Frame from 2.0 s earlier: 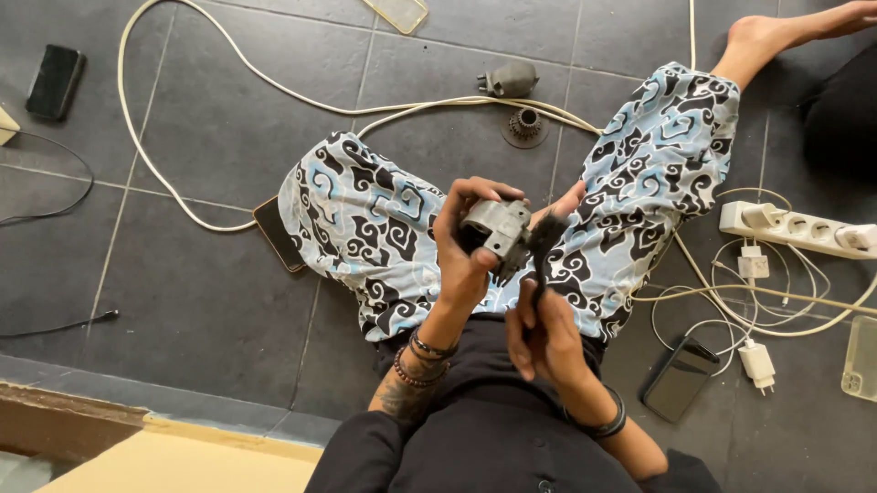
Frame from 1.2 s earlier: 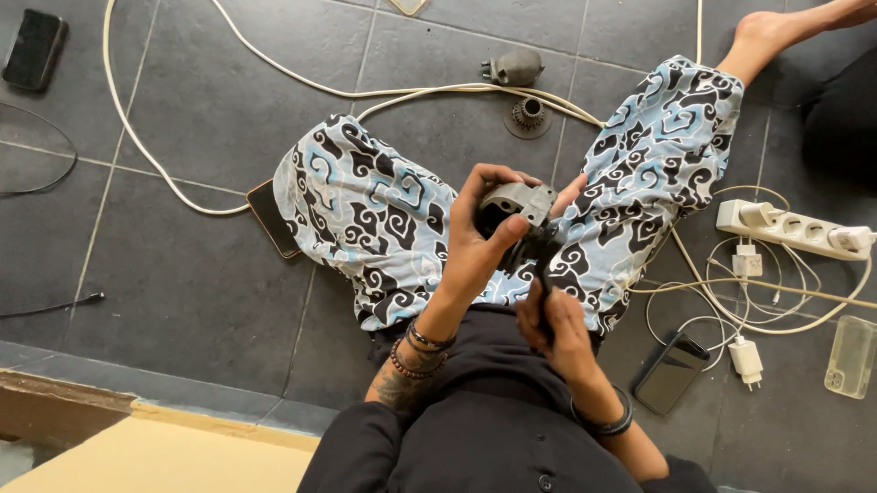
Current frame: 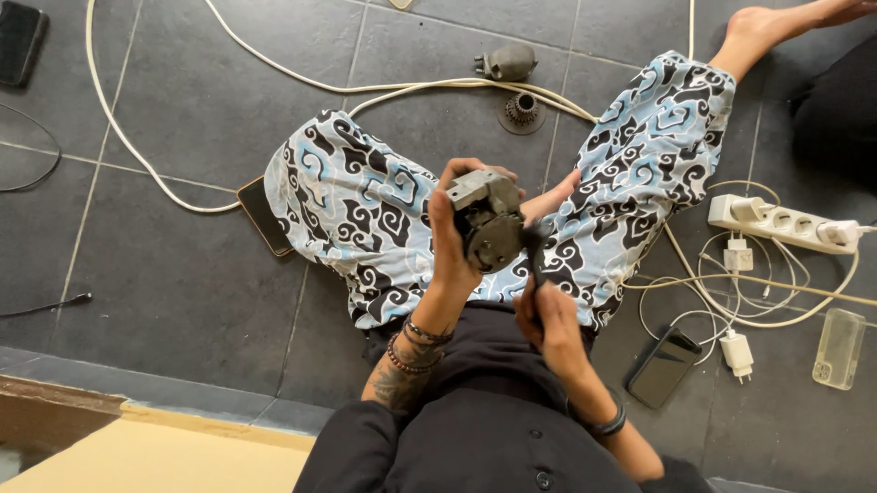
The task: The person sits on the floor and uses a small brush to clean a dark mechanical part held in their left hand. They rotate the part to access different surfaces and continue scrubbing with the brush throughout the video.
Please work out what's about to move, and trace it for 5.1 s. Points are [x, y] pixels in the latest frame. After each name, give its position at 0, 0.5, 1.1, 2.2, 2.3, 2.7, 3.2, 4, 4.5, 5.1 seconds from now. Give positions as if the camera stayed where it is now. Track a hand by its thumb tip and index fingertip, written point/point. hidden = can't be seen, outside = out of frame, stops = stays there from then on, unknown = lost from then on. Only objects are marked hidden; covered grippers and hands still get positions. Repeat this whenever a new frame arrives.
dark gray metal housing: [488, 219] [487, 214] [501, 236] [500, 241] [498, 238] [528, 268] [542, 312] [551, 305] [546, 299] [502, 229]
small black brush: [534, 271] [512, 286] [583, 257] [551, 270] [555, 266] [596, 285] [621, 318] [670, 248] [648, 259] [605, 220]
left hand: [431, 191]/[484, 170] [436, 198]/[482, 172] [446, 194]/[514, 189] [469, 208]/[523, 196] [465, 213]/[508, 196] [554, 335]/[534, 228] [564, 363]/[571, 272] [579, 372]/[553, 245] [583, 360]/[558, 239] [451, 202]/[516, 173]
right hand: [547, 286]/[527, 316] [524, 302]/[514, 341] [595, 265]/[567, 303] [564, 279]/[555, 323] [571, 281]/[556, 314] [614, 284]/[583, 270] [621, 297]/[633, 303] [637, 238]/[651, 262] [621, 250]/[638, 269] [639, 219]/[584, 218]

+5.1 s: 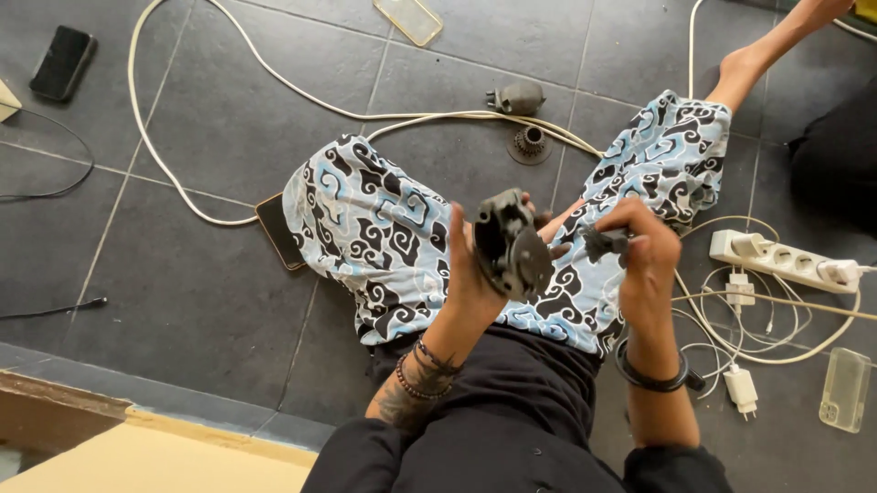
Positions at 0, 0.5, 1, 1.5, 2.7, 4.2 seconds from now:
dark gray metal housing: [510, 246] [505, 222] [496, 236] [513, 244] [542, 274] [551, 286]
small black brush: [607, 242] [566, 288] [547, 301] [556, 304] [607, 295] [666, 281]
left hand: [463, 220]/[524, 196] [473, 196]/[538, 177] [467, 248]/[489, 205] [511, 278]/[510, 206] [586, 311]/[553, 216] [579, 294]/[567, 248]
right hand: [639, 242]/[587, 241] [565, 289]/[552, 299] [542, 308]/[539, 307] [550, 305]/[542, 308] [624, 308]/[593, 300] [591, 321]/[641, 288]

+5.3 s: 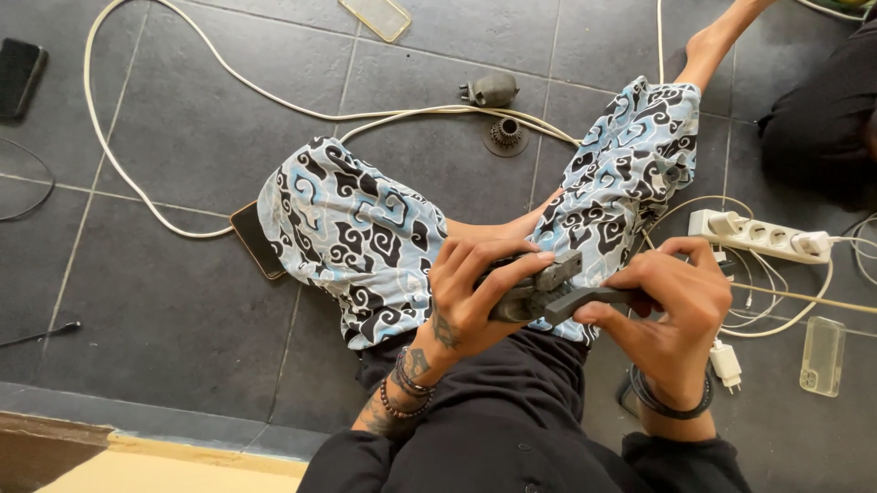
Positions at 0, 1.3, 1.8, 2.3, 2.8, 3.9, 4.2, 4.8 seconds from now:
dark gray metal housing: [529, 288] [488, 229] [498, 233] [512, 249] [508, 255] [498, 274] [494, 268] [513, 277]
small black brush: [614, 296] [593, 274] [561, 302] [554, 318] [585, 305] [538, 315] [530, 305] [534, 326]
left hand: [547, 294]/[545, 254] [451, 226]/[502, 191] [497, 234]/[500, 205] [501, 262]/[516, 211] [511, 283]/[502, 207] [511, 342]/[501, 248] [511, 329]/[496, 242] [526, 347]/[519, 251]
right hand: [573, 319]/[607, 293] [607, 299]/[584, 290] [567, 310]/[568, 300] [536, 326]/[580, 315] [564, 319]/[592, 304] [553, 320]/[551, 334] [541, 309]/[548, 329] [555, 332]/[555, 343]

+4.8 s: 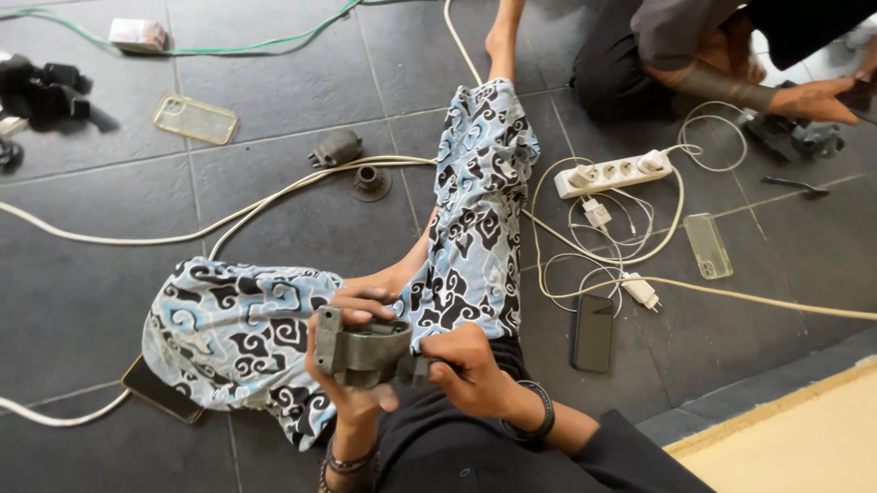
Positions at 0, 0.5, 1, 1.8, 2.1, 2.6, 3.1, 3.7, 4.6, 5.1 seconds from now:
dark gray metal housing: [362, 346] [349, 347] [344, 357] [352, 361] [362, 349] [366, 350] [357, 356] [340, 358] [339, 365] [342, 376]
small black brush: [422, 368] [437, 324] [438, 338] [450, 352] [433, 351] [425, 359] [422, 360] [409, 349] [409, 356] [403, 387]
left hand: [391, 409]/[365, 317] [386, 411]/[359, 319] [379, 433]/[360, 329] [403, 429]/[312, 322] [389, 410]/[377, 318] [411, 396]/[367, 320] [398, 400]/[351, 324] [387, 397]/[334, 322] [385, 407]/[331, 331] [376, 435]/[340, 341]
right hand: [433, 370]/[454, 371] [441, 323]/[461, 354] [441, 337]/[462, 365] [458, 356]/[451, 349] [446, 357]/[470, 354] [441, 363]/[456, 360] [435, 364]/[452, 361] [424, 351]/[445, 357] [420, 360]/[443, 359] [419, 393]/[436, 383]

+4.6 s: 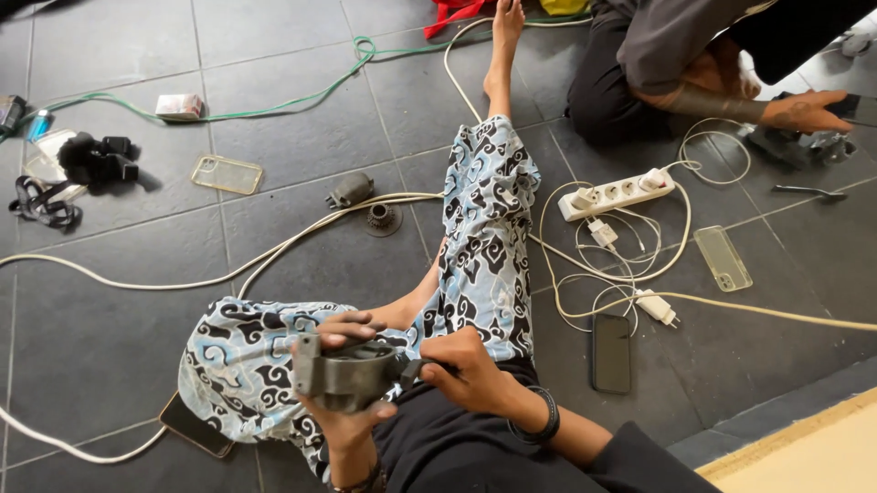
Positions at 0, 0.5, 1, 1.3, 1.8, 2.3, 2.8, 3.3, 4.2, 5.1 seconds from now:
dark gray metal housing: [347, 373] [349, 382] [347, 370] [360, 356] [352, 323] [319, 323] [360, 323] [365, 347] [394, 347] [397, 354]
small black brush: [415, 368] [410, 397] [424, 355] [430, 350] [444, 346] [419, 326] [434, 351] [435, 355] [462, 319] [471, 338]
left hand: [389, 410]/[340, 343] [380, 434]/[348, 351] [381, 419]/[345, 337] [374, 401]/[349, 317] [315, 319]/[359, 290] [315, 369]/[325, 283] [375, 370]/[333, 295] [375, 398]/[372, 325] [412, 414]/[395, 310] [444, 432]/[416, 336]
right hand: [424, 370]/[449, 371] [424, 400]/[443, 395] [427, 359]/[435, 375] [441, 356]/[445, 376] [446, 358]/[445, 339] [442, 338]/[427, 320] [443, 386]/[438, 344] [433, 417]/[436, 356] [453, 363]/[469, 312] [466, 419]/[463, 344]

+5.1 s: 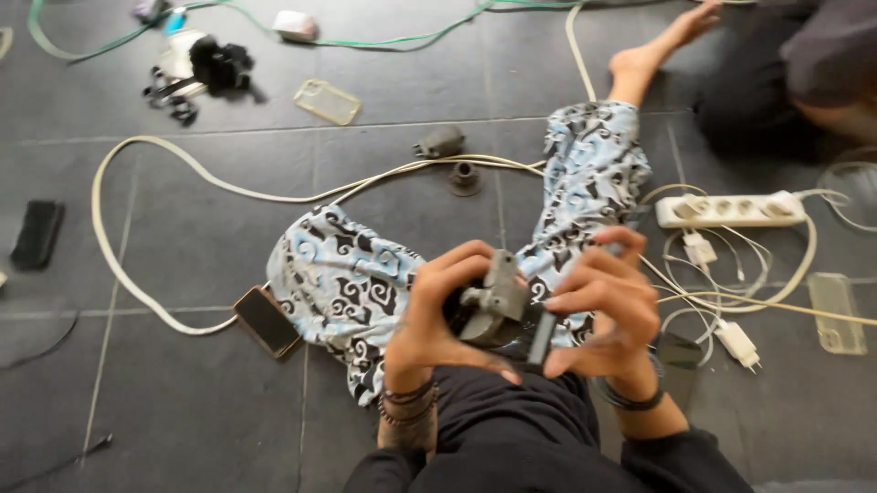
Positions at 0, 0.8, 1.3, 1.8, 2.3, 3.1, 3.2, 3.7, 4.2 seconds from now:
dark gray metal housing: [486, 301] [491, 321] [483, 312] [482, 306] [483, 240] [526, 276] [531, 273] [522, 281] [526, 283]
small black brush: [559, 308] [587, 275] [574, 271] [583, 251] [554, 261] [509, 332] [507, 331] [507, 337] [510, 329]
left hand: [519, 389]/[508, 290] [519, 369]/[507, 292] [498, 369]/[499, 284] [513, 350]/[500, 281] [509, 284]/[478, 212] [327, 321]/[291, 322] [326, 336]/[286, 343] [329, 330]/[290, 335] [454, 288]/[412, 250]
right hand: [537, 384]/[546, 312] [525, 393]/[547, 312] [514, 385]/[531, 313] [523, 366]/[539, 289] [509, 338]/[541, 219] [556, 263]/[501, 250] [558, 260]/[498, 247] [553, 267]/[499, 261] [561, 277]/[512, 250]

